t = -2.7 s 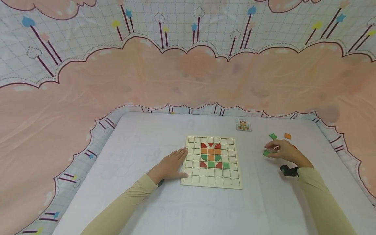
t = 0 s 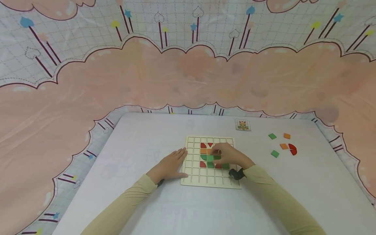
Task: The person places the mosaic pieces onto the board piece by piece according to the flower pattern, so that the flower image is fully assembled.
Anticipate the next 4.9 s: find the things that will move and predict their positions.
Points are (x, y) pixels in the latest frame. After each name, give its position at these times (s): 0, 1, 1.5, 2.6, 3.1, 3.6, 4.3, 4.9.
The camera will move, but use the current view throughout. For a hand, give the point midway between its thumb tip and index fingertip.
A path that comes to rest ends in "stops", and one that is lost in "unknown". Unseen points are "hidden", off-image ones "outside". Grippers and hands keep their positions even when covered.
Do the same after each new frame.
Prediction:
green square tile: (210, 158) (196, 164) stops
right hand: (208, 160) (193, 165) (193, 165) (216, 155) (244, 145) (268, 148) (272, 156) (271, 155)

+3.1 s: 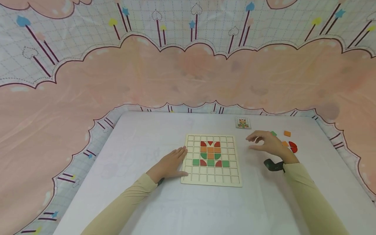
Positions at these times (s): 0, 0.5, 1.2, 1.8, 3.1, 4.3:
green square tile: (275, 152) (275, 152) (275, 152) (274, 152) (226, 158) (211, 170)
right hand: (244, 144) (268, 146) (272, 154) (271, 153) (223, 160) (207, 172)

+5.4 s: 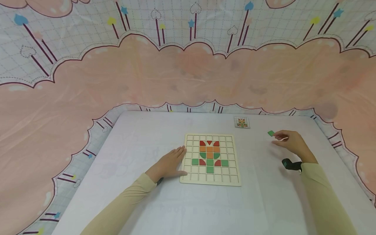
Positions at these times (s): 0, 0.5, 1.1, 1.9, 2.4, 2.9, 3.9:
orange square tile: (283, 143) (283, 143) (279, 144) (272, 145) (249, 146) (235, 155) (218, 170)
right hand: (268, 139) (279, 143) (275, 145) (268, 146) (246, 147) (231, 156) (214, 171)

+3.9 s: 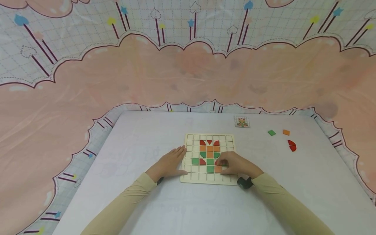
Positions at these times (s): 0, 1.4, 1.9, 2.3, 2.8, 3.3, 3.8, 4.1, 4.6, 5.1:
orange square tile: (286, 132) (286, 132) (286, 132) (287, 132) (283, 133) (281, 134) (258, 131) (238, 135) (211, 152) (203, 167)
right hand: (214, 170) (272, 129) (281, 128) (281, 132) (279, 135) (276, 135) (255, 132) (235, 136) (209, 154) (200, 168)

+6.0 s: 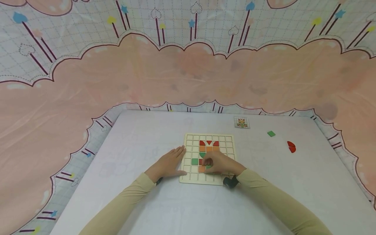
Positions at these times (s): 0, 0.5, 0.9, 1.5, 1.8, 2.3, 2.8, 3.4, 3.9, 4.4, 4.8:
red quarter-circle tile: (293, 149) (293, 149) (293, 149) (293, 149) (293, 149) (292, 150) (292, 151) (291, 150) (289, 151) (285, 151) (266, 152)
right hand: (199, 170) (215, 160) (236, 150) (279, 139) (288, 142) (288, 150) (286, 154) (287, 151) (286, 153) (281, 153) (262, 152)

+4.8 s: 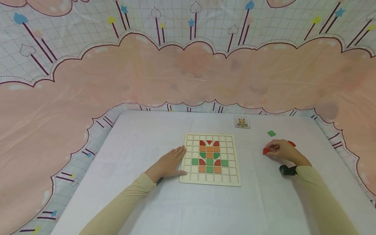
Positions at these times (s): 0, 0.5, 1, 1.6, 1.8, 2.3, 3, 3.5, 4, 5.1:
red quarter-circle tile: (266, 151) (238, 158) (227, 167) (225, 169) stops
right hand: (262, 152) (234, 159) (223, 168) (222, 170) (222, 170) (234, 158) (277, 138) (284, 141) (286, 147) (282, 148)

